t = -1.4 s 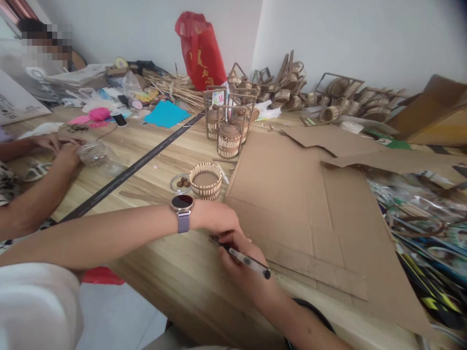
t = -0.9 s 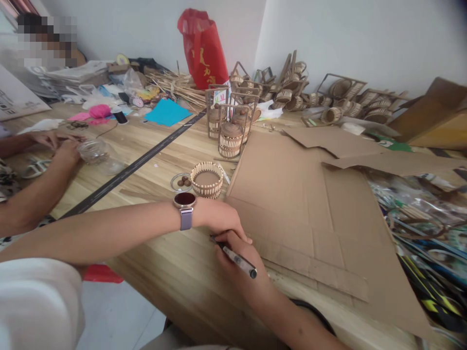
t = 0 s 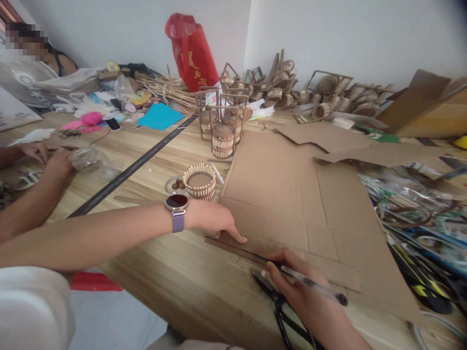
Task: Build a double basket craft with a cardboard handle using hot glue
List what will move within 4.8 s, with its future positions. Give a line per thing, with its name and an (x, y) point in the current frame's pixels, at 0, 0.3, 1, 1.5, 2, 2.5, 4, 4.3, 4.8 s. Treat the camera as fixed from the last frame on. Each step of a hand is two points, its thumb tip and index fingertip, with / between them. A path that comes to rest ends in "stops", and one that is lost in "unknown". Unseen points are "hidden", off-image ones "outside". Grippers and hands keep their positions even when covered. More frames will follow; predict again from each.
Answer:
black and clear pen: (299, 277) (330, 287) (234, 263) (234, 262) (324, 284) (324, 290) (293, 197) stops
narrow cardboard strip: (285, 253) (285, 253) (285, 253) (285, 253) (285, 253) (289, 255) (294, 199) stops
yellow and black utility knife: (419, 277) (419, 277) (419, 277) (419, 277) (419, 277) (419, 277) (419, 277) (422, 275) outside
left hand: (217, 233)/(246, 243) (217, 232)/(246, 243) (227, 236)/(238, 249) (223, 235)/(237, 249) (217, 233)/(245, 243) (220, 227)/(248, 233) (245, 247)/(257, 250) (242, 246)/(256, 249) (241, 246)/(254, 249)
right hand: (270, 263)/(268, 268) (286, 266)/(280, 271) (219, 250)/(213, 250) (221, 250)/(214, 250) (288, 269)/(289, 277) (306, 263)/(300, 267) (422, 268)/(415, 274) (400, 264)/(410, 263) (438, 250)/(446, 247)

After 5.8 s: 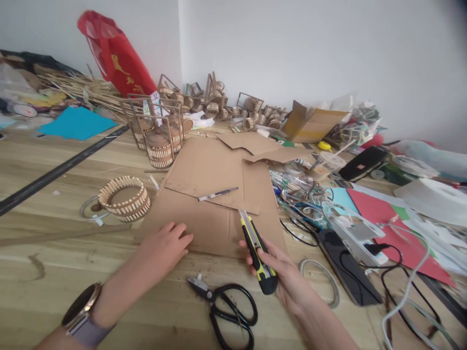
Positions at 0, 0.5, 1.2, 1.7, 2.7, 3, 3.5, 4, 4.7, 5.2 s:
yellow and black utility knife: (258, 254) (264, 257) (227, 243) (225, 245) (221, 246) (222, 247) (226, 248) (231, 249) (239, 250) (239, 249)
left hand: (181, 246)/(188, 244) (191, 235)/(189, 238) (221, 226)/(223, 203) (223, 229)/(225, 205) (222, 230)/(228, 214) unknown
right hand: (254, 250)/(248, 237) (261, 241)/(254, 244) (226, 247)/(227, 243) (226, 248)/(225, 241) (237, 248)/(227, 245) (239, 249)/(227, 246) (243, 249)/(233, 250) (248, 249)/(237, 250) (253, 251)/(245, 251) (246, 249)/(243, 248)

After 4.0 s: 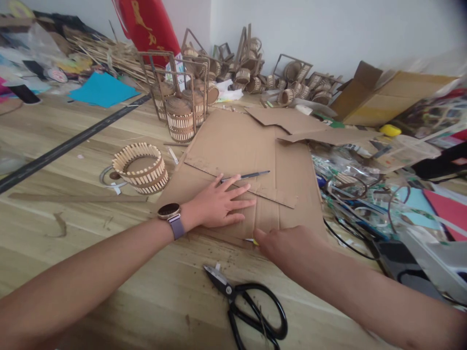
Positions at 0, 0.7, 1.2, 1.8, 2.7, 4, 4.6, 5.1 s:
yellow and black utility knife: (258, 243) (268, 247) (267, 244) (263, 244) (281, 251) (309, 262) (321, 267) (336, 273)
left hand: (245, 219)/(254, 203) (246, 219)/(254, 203) (248, 216)/(253, 203) (260, 228)/(263, 200) stops
right hand: (278, 247)/(262, 245) (284, 249)/(272, 246) (275, 246)/(270, 244) (270, 246)/(258, 232) (290, 250)/(282, 248) (315, 261)/(301, 251) (324, 264)/(312, 253) (337, 271)/(334, 268)

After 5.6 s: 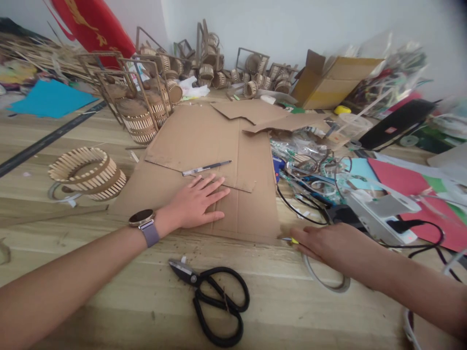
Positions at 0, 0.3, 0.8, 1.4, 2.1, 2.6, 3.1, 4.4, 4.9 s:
yellow and black utility knife: (299, 243) (300, 243) (313, 243) (231, 229) (230, 228) (229, 227) (227, 228) (272, 238) (298, 243)
right hand: (299, 243)/(302, 245) (298, 242)/(299, 243) (310, 241)/(317, 245) (228, 231)/(235, 228) (231, 229)/(234, 229) (229, 227)/(234, 229) (230, 229)/(232, 228) (280, 236)/(270, 231) (302, 242)/(300, 242)

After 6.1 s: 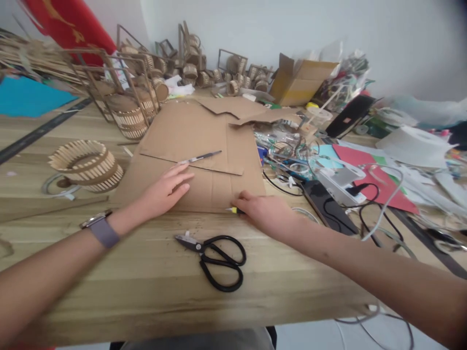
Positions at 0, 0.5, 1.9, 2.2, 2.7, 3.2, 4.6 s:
yellow and black utility knife: (239, 212) (254, 213) hidden (176, 205) (182, 205) (190, 206) (251, 199)
left hand: (190, 185)/(194, 176) (155, 192)/(159, 183) (185, 185)/(182, 164) stops
right hand: (244, 211)/(237, 208) (254, 212)/(244, 209) unknown

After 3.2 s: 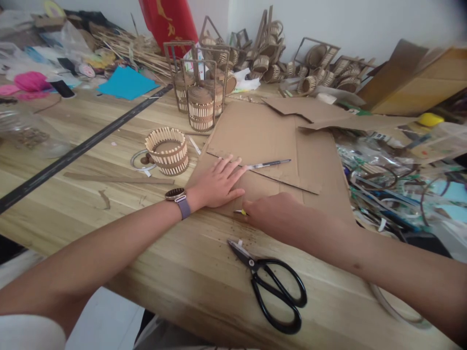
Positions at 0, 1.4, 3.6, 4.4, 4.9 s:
large cardboard sheet: (267, 156) (267, 156) (276, 164) stops
yellow and black utility knife: (247, 214) (324, 230) hidden (243, 221) (241, 221)
right hand: (267, 212)/(259, 221) (307, 230)/(296, 226) unknown

